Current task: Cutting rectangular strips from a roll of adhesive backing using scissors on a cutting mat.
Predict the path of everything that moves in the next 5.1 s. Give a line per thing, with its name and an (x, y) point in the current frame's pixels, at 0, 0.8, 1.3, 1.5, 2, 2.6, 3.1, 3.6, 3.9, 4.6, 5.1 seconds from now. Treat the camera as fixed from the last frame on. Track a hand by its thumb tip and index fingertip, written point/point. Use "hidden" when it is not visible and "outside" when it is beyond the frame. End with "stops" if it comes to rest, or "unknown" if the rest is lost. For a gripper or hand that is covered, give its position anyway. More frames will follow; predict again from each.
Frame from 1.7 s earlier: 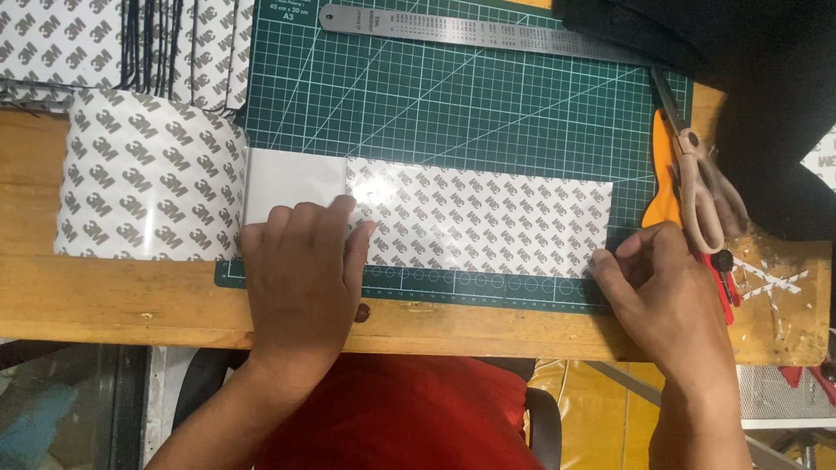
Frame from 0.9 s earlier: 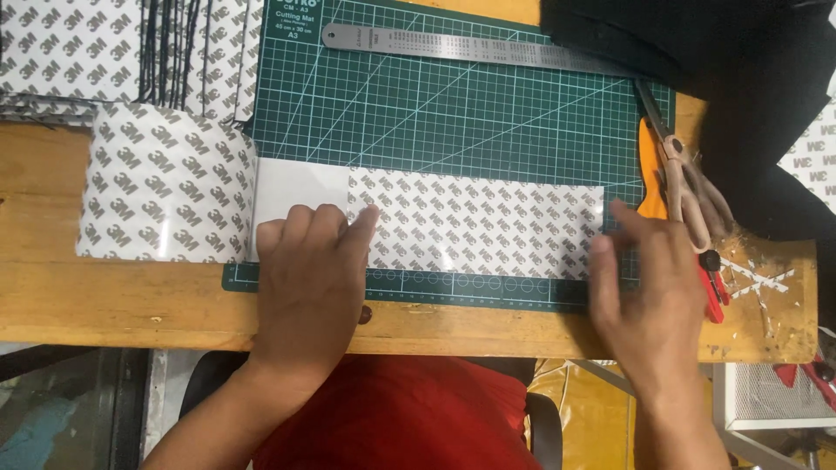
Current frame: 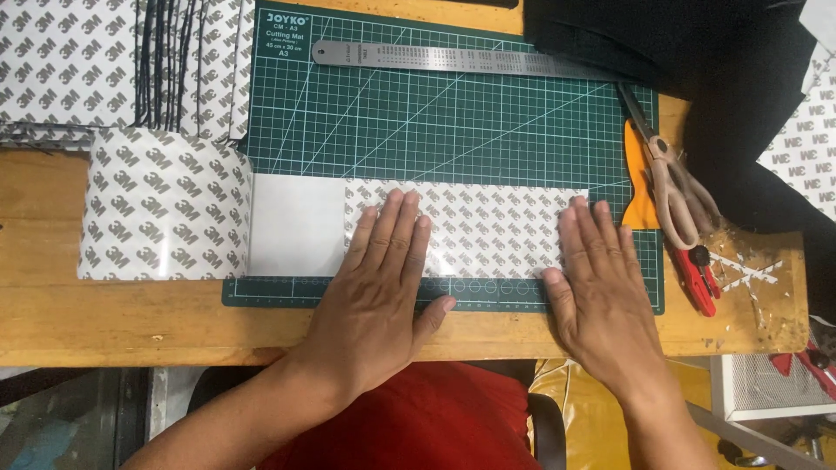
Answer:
beige-handled scissors: (664, 170) (664, 170) (664, 170) (664, 170) (664, 170) (664, 170) (664, 170) (653, 175) (656, 178) (718, 260) (481, 366)
rectangular 3M-printed adhesive strip: (466, 230) (468, 231) (458, 224) (445, 224) (444, 229) (475, 230) (468, 234) stops
left hand: (455, 300)/(428, 213) (459, 307)/(428, 216) (458, 311)/(470, 237) (437, 298)/(464, 254) (424, 284)/(450, 266) (337, 308)/(330, 273) (236, 270)/(236, 215) (306, 176)/(300, 173) (320, 148)/(310, 168) (308, 159)/(315, 191) (323, 159)/(322, 187)
right hand: (546, 275)/(566, 208) (571, 270)/(600, 259) (487, 308)/(519, 270) (453, 307)/(472, 274) (442, 305)/(452, 276) (607, 267)/(644, 234) (646, 235)/(692, 204) (646, 220)/(678, 182) (667, 212)/(679, 178) (718, 293)/(719, 260) (547, 406)/(485, 373)

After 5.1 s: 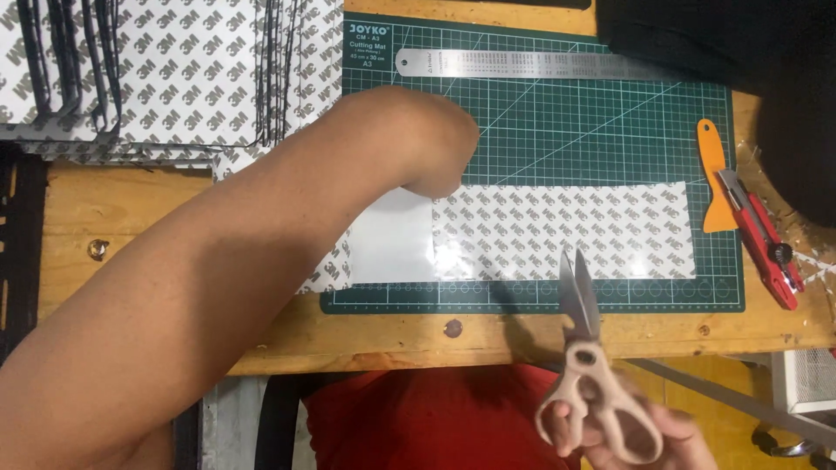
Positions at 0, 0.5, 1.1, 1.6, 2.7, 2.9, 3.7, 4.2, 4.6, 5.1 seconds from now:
beige-handled scissors: (587, 363) (512, 388) (483, 377) (440, 388) (454, 397) (455, 399) (439, 387) (437, 382) (440, 380) (427, 364)
left hand: (417, 162)/(413, 190) (412, 157)/(414, 180) (419, 158)/(421, 181) (417, 157)/(418, 182) (424, 166)/(418, 190) (423, 166)/(419, 190) (422, 158)/(430, 170) (425, 158)/(436, 167) (419, 155)/(437, 164) (421, 155)/(431, 170)
right hand: (651, 401)/(573, 369) (561, 423)/(492, 381) (536, 422)/(470, 392) (499, 429)/(448, 404) outside/(435, 413) outside/(436, 412) (448, 463)/(425, 381) (445, 458)/(422, 385) (452, 459)/(429, 403) (444, 437)/(421, 380)

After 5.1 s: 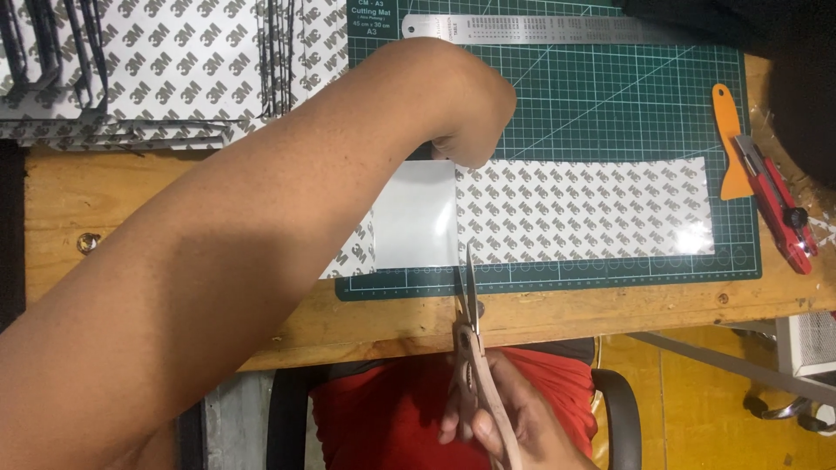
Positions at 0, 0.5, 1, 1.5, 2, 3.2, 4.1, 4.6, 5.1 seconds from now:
beige-handled scissors: (472, 349) (470, 343) (474, 332) (472, 319) (470, 311) stops
right hand: (483, 422)/(447, 366) (473, 413)/(451, 380) (477, 394)/(453, 353) (476, 384)/(454, 355) (474, 375)/(450, 352) (474, 374)/(450, 352) (476, 375)/(454, 350) (474, 374)/(453, 347) (472, 372)/(449, 355)

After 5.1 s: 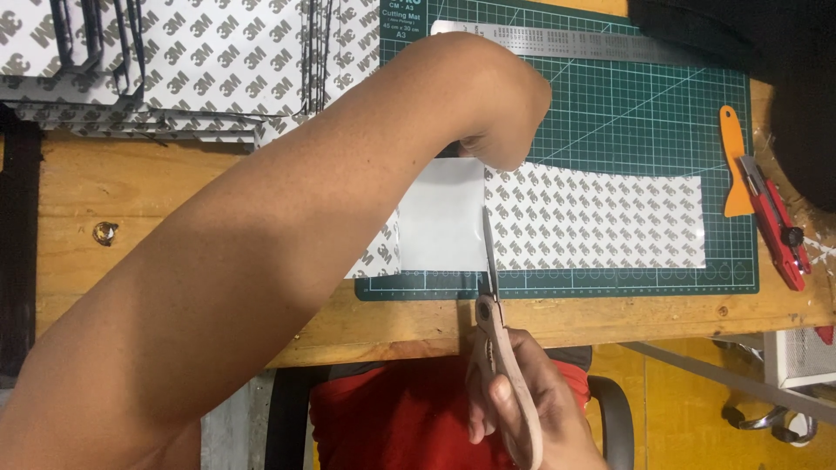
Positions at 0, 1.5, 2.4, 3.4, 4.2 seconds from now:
beige-handled scissors: (492, 320) (493, 320) (496, 312) (506, 276) (504, 262)
left hand: (473, 130)/(480, 152) (475, 127)/(478, 158) (482, 134)/(477, 162) (491, 136)/(481, 161) (494, 136)/(491, 156)
right hand: (497, 379)/(468, 361) (498, 383)/(469, 364) (509, 382)/(473, 368) (508, 326)/(470, 330) (501, 309)/(474, 311)

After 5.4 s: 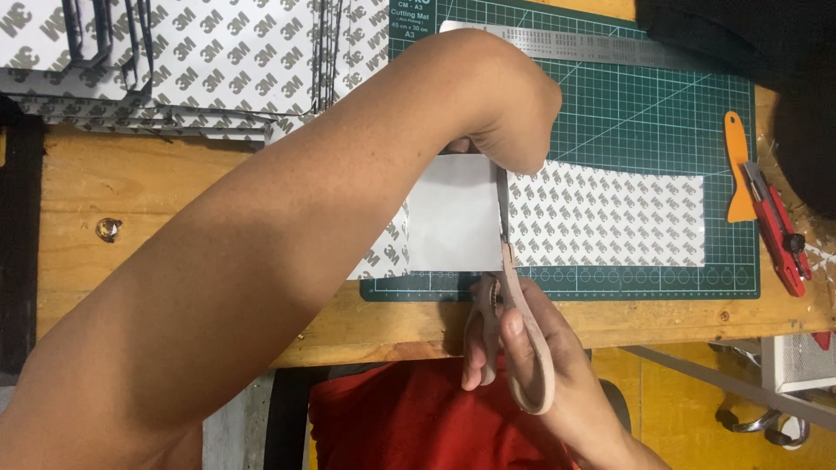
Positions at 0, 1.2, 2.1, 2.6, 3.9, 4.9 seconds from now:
beige-handled scissors: (509, 268) (509, 267) (506, 302) (655, 286) (677, 282) (640, 266)
rectangular 3M-printed adhesive strip: (605, 217) (605, 216) (619, 202) stops
left hand: (497, 135)/(495, 157) (493, 134)/(495, 160) (511, 135)/(503, 163) (605, 112)/(543, 123) (627, 232)/(620, 222) (637, 274)/(625, 261)
right hand: (505, 314)/(481, 326) (498, 314)/(483, 326) (498, 382)/(493, 336) (674, 352)/(616, 315) (726, 361)/(636, 295) (612, 312)/(682, 244)

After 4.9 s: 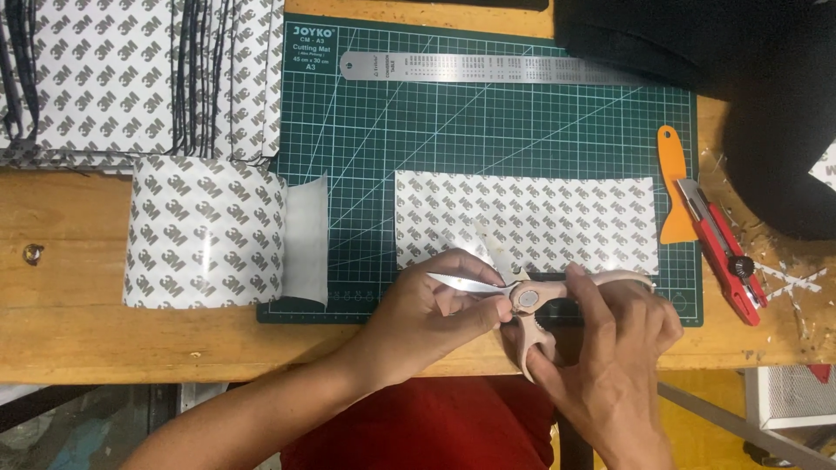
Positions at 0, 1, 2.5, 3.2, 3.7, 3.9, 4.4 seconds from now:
beige-handled scissors: (530, 298) (570, 313) (538, 364) (530, 368) (521, 378) (514, 376) (549, 375)
left hand: (504, 308)/(501, 294) (465, 280)/(481, 289) (524, 339)/(525, 331) (524, 335)/(519, 343) (521, 340)/(511, 351) (508, 339)/(508, 346) (456, 300)/(481, 302)
right hand: (524, 342)/(579, 274) (566, 367)/(615, 288) (621, 431)/(495, 389) (603, 431)/(488, 373) (589, 432)/(479, 379) (581, 424)/(472, 382) outside/(517, 393)

